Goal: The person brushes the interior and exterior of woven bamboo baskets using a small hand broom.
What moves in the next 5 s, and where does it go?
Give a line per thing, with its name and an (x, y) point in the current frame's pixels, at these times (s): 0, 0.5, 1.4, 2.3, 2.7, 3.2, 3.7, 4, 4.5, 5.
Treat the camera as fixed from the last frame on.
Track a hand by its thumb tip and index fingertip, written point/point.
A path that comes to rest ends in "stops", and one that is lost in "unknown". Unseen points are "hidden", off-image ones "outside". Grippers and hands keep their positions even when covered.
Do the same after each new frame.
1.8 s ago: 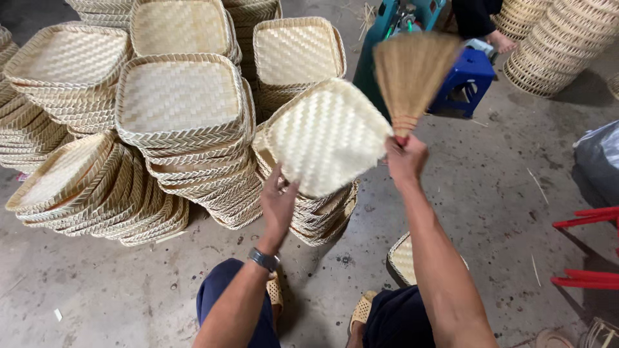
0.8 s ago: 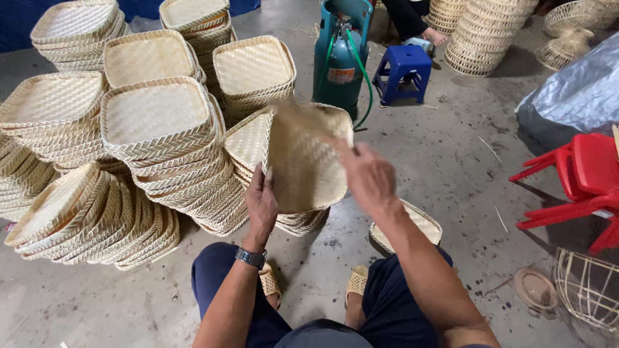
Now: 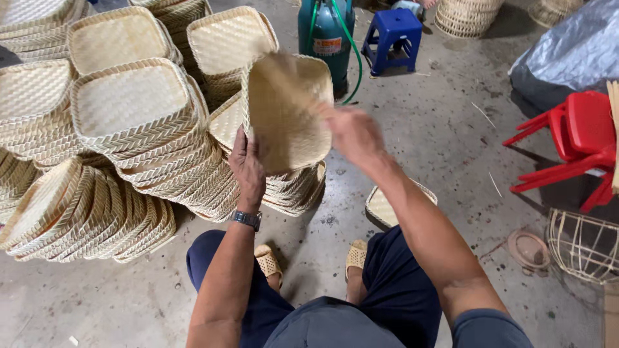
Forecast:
straw hand broom: (295, 92) (303, 144) (362, 41) (327, 174) (304, 98) (353, 71) (363, 82) (359, 134) (340, 48) (372, 86)
square woven bamboo tray: (288, 114) (265, 89) (268, 99) (278, 106) (298, 163) (316, 168) (313, 165) (281, 139) (298, 162) (322, 169)
left hand: (252, 137)/(248, 123) (228, 126)/(222, 109) (217, 124)/(211, 107) (228, 130)/(219, 112) (263, 140)/(257, 119) (257, 142)/(226, 121) (248, 175)/(256, 168) (223, 149)/(224, 139) (267, 138)/(267, 129) (283, 143)/(283, 149)
right hand: (331, 122)/(325, 122) (332, 142)/(332, 138) (388, 69)/(382, 61) (353, 175)/(354, 183) (350, 136)/(343, 125) (352, 124)/(371, 124) (367, 123)/(379, 117) (385, 156)/(381, 148) (378, 106)/(369, 102) (361, 144)/(373, 145)

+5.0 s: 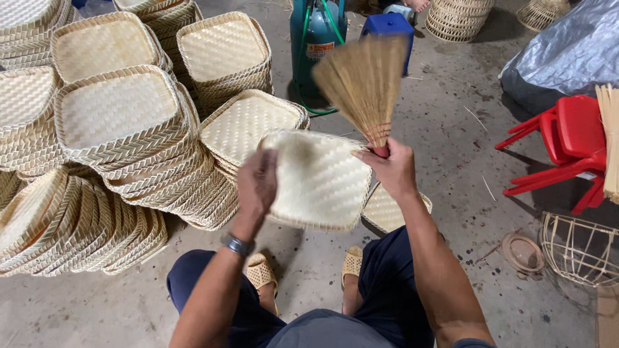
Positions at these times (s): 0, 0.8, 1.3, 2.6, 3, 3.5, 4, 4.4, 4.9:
straw hand broom: (366, 97) (318, 135) (355, 103) (364, 153) (355, 35) (306, 97) (435, 91) (468, 126) (474, 216)
square woven bamboo tray: (315, 180) (309, 95) (282, 125) (241, 105) (272, 135) (293, 130) (325, 112) (384, 137) (422, 197)
left hand: (276, 153)/(276, 159) (285, 129)/(295, 119) (247, 132)/(253, 121) (178, 133)/(175, 122) (214, 144)/(219, 133) (256, 136)/(258, 126) (312, 153)/(314, 144) (375, 193)/(400, 179) (261, 187)/(254, 165)
right hand: (355, 155)/(367, 155) (372, 163)/(366, 161) (375, 124)/(377, 128) (383, 167)/(386, 165) (392, 92)/(394, 86) (347, 142)/(342, 130) (410, 145)/(415, 152) (438, 166)/(442, 170) (443, 233)/(443, 236)

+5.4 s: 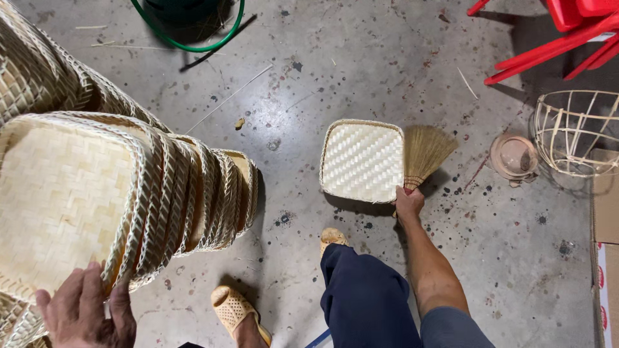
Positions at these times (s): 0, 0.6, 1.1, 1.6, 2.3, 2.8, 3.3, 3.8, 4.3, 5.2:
straw hand broom: (423, 158) (425, 164) (423, 170) (272, 87) (220, 153) (117, 266) (163, 272) outside outside outside
square woven bamboo tray: (363, 161) (355, 172) stops
square woven bamboo tray: (60, 203) (58, 207) (21, 213) (38, 202) (138, 246) (101, 268) (24, 279) (45, 271) (110, 272) (60, 237)
left hand: (117, 287)/(94, 279) (110, 282)/(102, 272) (51, 286)/(36, 283) (125, 342)/(99, 329) outside outside outside outside outside outside
right hand: (397, 183)/(400, 190) (401, 185)/(406, 195) (401, 205)/(418, 204) (277, 188)/(301, 193) (240, 252)/(259, 246) (212, 299)/(157, 274) (263, 294)/(258, 287) outside outside/(51, 347) outside

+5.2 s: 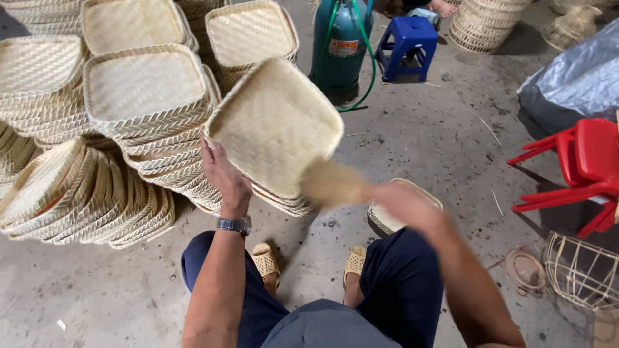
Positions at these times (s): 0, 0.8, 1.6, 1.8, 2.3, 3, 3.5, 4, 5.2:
straw hand broom: (339, 186) (392, 110) (403, 116) (366, 113) (351, 124) (339, 117) (322, 171) (385, 171) (337, 183)
square woven bamboo tray: (275, 129) (325, 169) (352, 139) (334, 132) (314, 138) (295, 94) (275, 90) (265, 87) (301, 110)
left hand: (221, 146)/(208, 134) (294, 154)/(290, 144) (319, 136)/(325, 123) (308, 128)/(313, 138) (289, 133)/(286, 138) (244, 121)/(256, 118) (208, 122)/(219, 105) (200, 116)/(205, 108) (253, 122)/(249, 107)
right hand: (363, 198)/(352, 192) (370, 160)/(383, 162) (421, 151)/(425, 158) (401, 171)/(398, 161) (427, 156)/(415, 124) (379, 172)/(375, 154) (368, 196)/(356, 179) (400, 189)/(397, 180) (377, 194)/(370, 183)

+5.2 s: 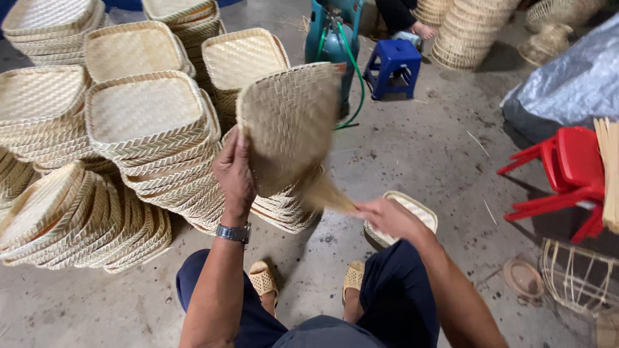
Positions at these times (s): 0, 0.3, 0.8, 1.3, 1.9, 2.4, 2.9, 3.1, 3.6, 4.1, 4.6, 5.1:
straw hand broom: (327, 196) (305, 108) (330, 125) (340, 203) (406, 123) (420, 115) (424, 118) (426, 114) (342, 108) (423, 80) (412, 98) (436, 101)
square woven bamboo tray: (288, 128) (294, 132) (284, 163) (270, 128) (304, 116) (332, 159) (331, 153) (329, 150) (331, 149) (327, 154) (332, 162) (325, 163)
left hand: (242, 141)/(239, 126) (256, 139)/(251, 126) (258, 153)/(259, 140) (222, 146)/(223, 133) (284, 168)/(283, 163) (324, 216)/(313, 185) (274, 186)/(276, 172) (272, 187)/(274, 172) (280, 187)/(273, 170) (270, 195)/(268, 178) (286, 193)/(269, 172) (319, 186)/(313, 162)
right hand: (366, 206)/(359, 195) (342, 167)/(337, 156) (391, 152)/(379, 133) (382, 210)/(368, 197) (397, 175)/(399, 165) (388, 165)/(391, 165) (392, 167)/(395, 164) (394, 163)/(395, 159) (356, 161)/(360, 155) (401, 137)/(408, 143) (389, 158)/(400, 150) (390, 161)/(399, 150)

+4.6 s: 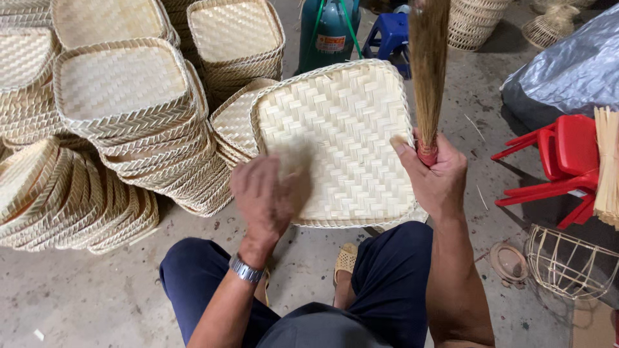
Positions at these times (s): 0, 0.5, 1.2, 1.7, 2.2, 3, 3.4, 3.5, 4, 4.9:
straw hand broom: (428, 79) (456, 84) (458, 79) (442, 75) (440, 72) (461, 73) (481, 81) (488, 87) (516, 109) (482, 98)
left hand: (286, 176)/(269, 152) (322, 170)/(319, 144) (317, 156)/(292, 134) (306, 159)/(313, 129) (304, 144)/(287, 116) (357, 182)/(309, 132) (349, 185)/(324, 143) (351, 187)/(315, 141) (349, 185)/(319, 145) (346, 183)/(319, 141)
right hand: (398, 144)/(410, 136) (400, 147)/(410, 136) (402, 145)/(414, 134) (398, 144)/(412, 131) (399, 142)/(412, 133) (403, 146)/(411, 136) (403, 148)/(412, 135) (402, 151)/(409, 137) (408, 154)/(415, 140) (400, 157)/(408, 143)

